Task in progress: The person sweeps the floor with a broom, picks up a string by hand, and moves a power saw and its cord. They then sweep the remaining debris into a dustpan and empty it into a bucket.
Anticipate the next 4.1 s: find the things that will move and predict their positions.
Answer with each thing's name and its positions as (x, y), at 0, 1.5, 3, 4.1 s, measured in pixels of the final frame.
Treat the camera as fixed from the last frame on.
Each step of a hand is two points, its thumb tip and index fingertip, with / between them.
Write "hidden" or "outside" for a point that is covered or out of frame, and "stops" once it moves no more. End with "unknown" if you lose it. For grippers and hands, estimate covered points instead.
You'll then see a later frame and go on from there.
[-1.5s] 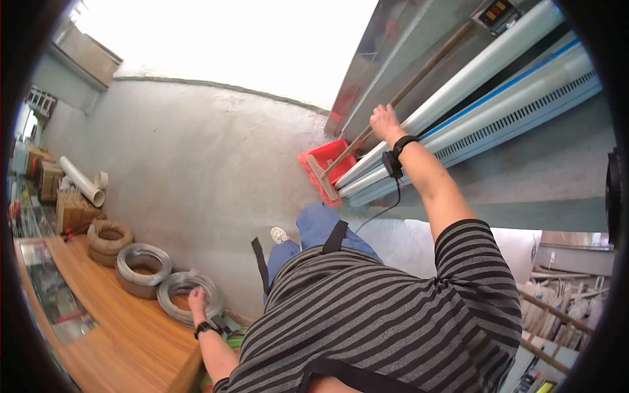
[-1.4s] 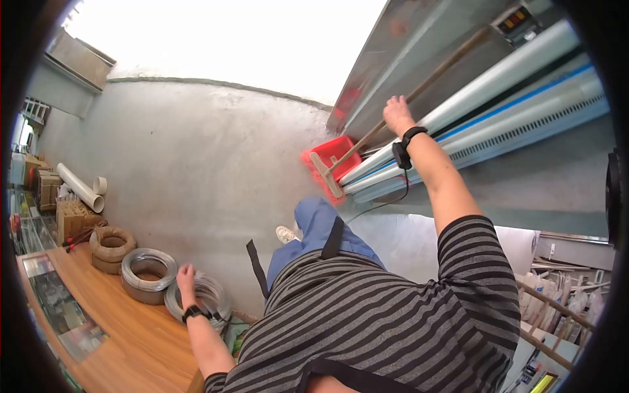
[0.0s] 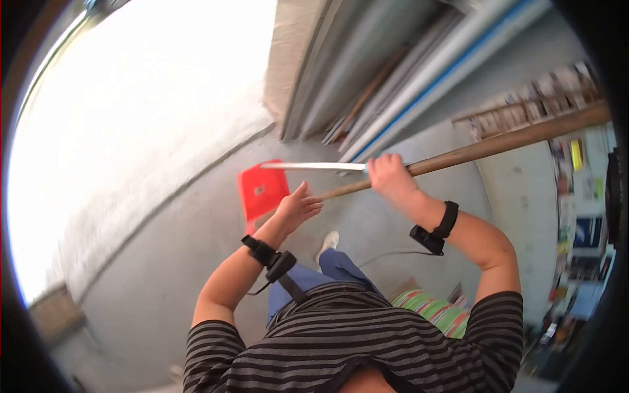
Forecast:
red broom with wooden handle: (349, 189) (469, 223) (485, 179) (465, 123)
red long-handled dustpan: (265, 187) (431, 157) (463, 122) (449, 73)
left hand: (309, 185)/(317, 190) (428, 135)/(428, 133) (456, 98)/(455, 106) (445, 54)/(444, 59)
right hand: (384, 177)/(380, 163) (457, 276)/(458, 282) (482, 200)/(481, 203) (454, 116)/(453, 118)

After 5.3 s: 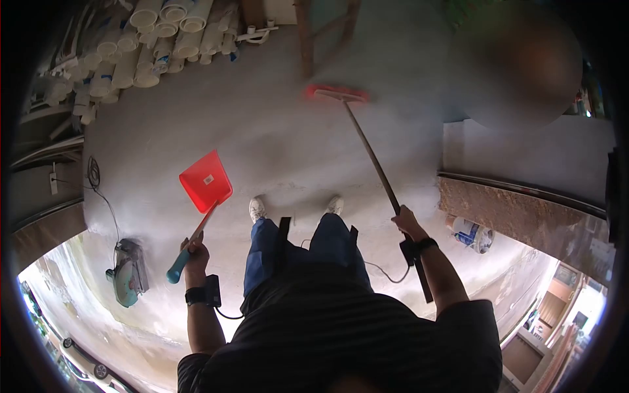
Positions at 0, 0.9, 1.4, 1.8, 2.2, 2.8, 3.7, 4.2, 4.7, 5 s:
red broom with wooden handle: (374, 160) (276, 152) (274, 162) (279, 172) (241, 124) (350, 213) (453, 115) (497, 47) outside outside
red long-handled dustpan: (207, 186) (208, 219) (210, 247) (214, 251) (219, 249) (220, 244) stops
left hand: (187, 238)/(199, 231) (183, 271)/(186, 268) (188, 303)/(195, 298) (196, 317)/(201, 312) (204, 329)/(212, 325) (181, 336)/(182, 331) (418, 110)/(421, 113) (462, 66)/(463, 71) (462, 9)/(463, 12) outside
right hand: (394, 217)/(400, 214) (320, 218)/(332, 209) (331, 220)/(343, 216) (355, 243)/(369, 250) (297, 155)/(312, 158) (412, 279)/(417, 287) (561, 182)/(566, 179) unknown

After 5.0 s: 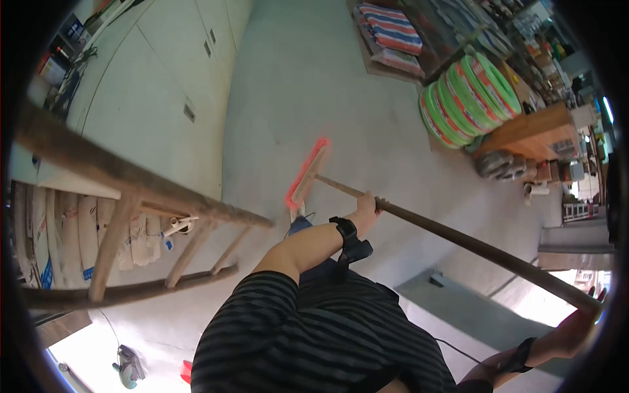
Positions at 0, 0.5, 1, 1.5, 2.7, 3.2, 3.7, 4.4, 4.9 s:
red broom with wooden handle: (385, 205) (321, 53) (295, 78) (346, 164) (353, 306) outside outside (354, 241) (362, 251)
left hand: (372, 192)/(373, 195) (324, 59)/(324, 62) (302, 89)/(302, 92) (335, 163)/(333, 166) (375, 283)/(374, 284) (326, 390)/(327, 392) outside (360, 227)/(356, 228) (369, 240)/(367, 241)

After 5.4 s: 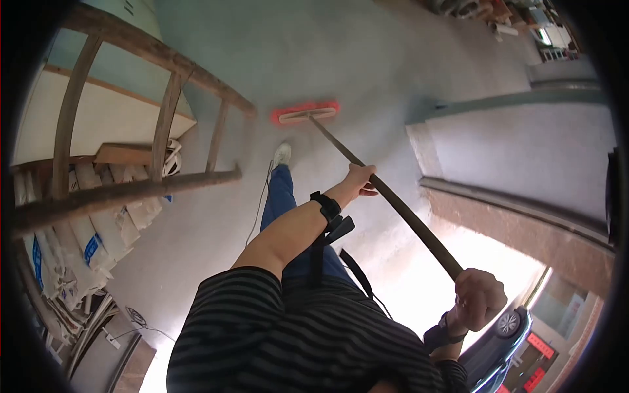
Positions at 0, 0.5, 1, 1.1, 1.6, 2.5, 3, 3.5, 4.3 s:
red broom with wooden handle: (372, 178) (334, 331) (302, 344) (291, 352) outside (176, 248) (176, 288) (196, 334) (165, 344)
left hand: (377, 169)/(373, 174) (343, 322)/(338, 325) (310, 337)/(307, 334) (299, 346)/(296, 337) (268, 391)/(263, 380) (172, 246)/(172, 246) (174, 283)/(173, 287) (190, 331)/(193, 335) (153, 347)/(157, 348)
right hand: (476, 291)/(480, 303) outside outside outside outside (148, 356)/(151, 363) (151, 391)/outside outside outside

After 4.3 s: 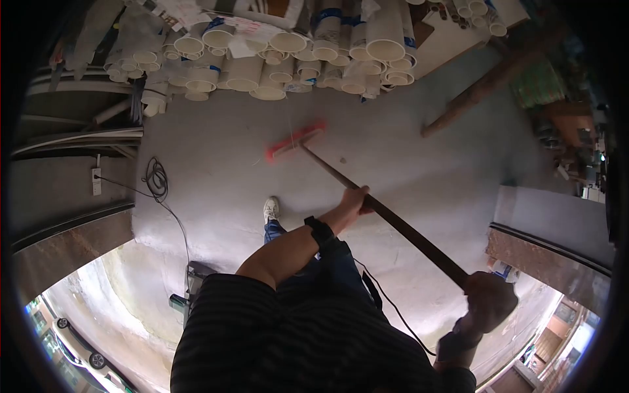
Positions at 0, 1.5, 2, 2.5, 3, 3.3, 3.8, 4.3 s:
red broom with wooden handle: (369, 199) (382, 107) stops
thin white string: hidden hidden hidden (277, 114) (289, 119) (277, 108) (294, 95) (293, 167)
left hand: (369, 187)/(369, 193) (268, 176)/(274, 174) (300, 179)/(307, 178) (297, 175)/(303, 173) (289, 177)/(294, 175) (275, 120)/(280, 118) (289, 88)/(294, 86) (284, 169)/(288, 167)
right hand: (484, 291)/(484, 301) (349, 129)/(350, 125) (297, 108)/(303, 102) (259, 83)/(256, 81) (290, 94)/(292, 93) (272, 92)/(276, 92) (295, 86)/(299, 92) (309, 157)/(308, 160)

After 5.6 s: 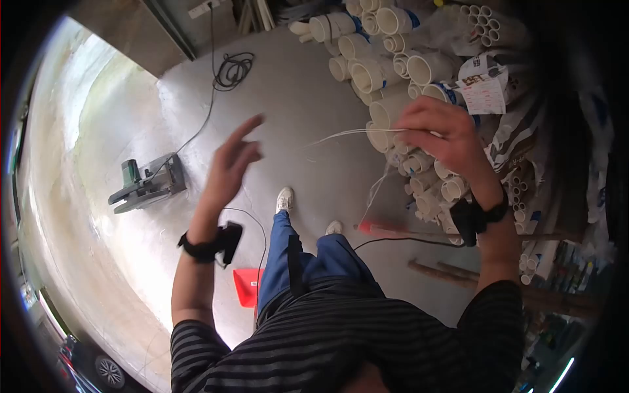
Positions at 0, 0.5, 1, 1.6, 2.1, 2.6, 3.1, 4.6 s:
thin white string: (378, 133) (309, 287) outside outside outside outside (250, 379) hidden
left hand: (256, 147)/(259, 123) (289, 285)/(305, 255) outside outside outside outside outside (308, 364)/(304, 360)
right hand: (411, 141)/(407, 134) (506, 133)/(475, 82) (356, 230)/(356, 225) outside outside outside (246, 379)/(243, 376) (469, 295)/(474, 290)

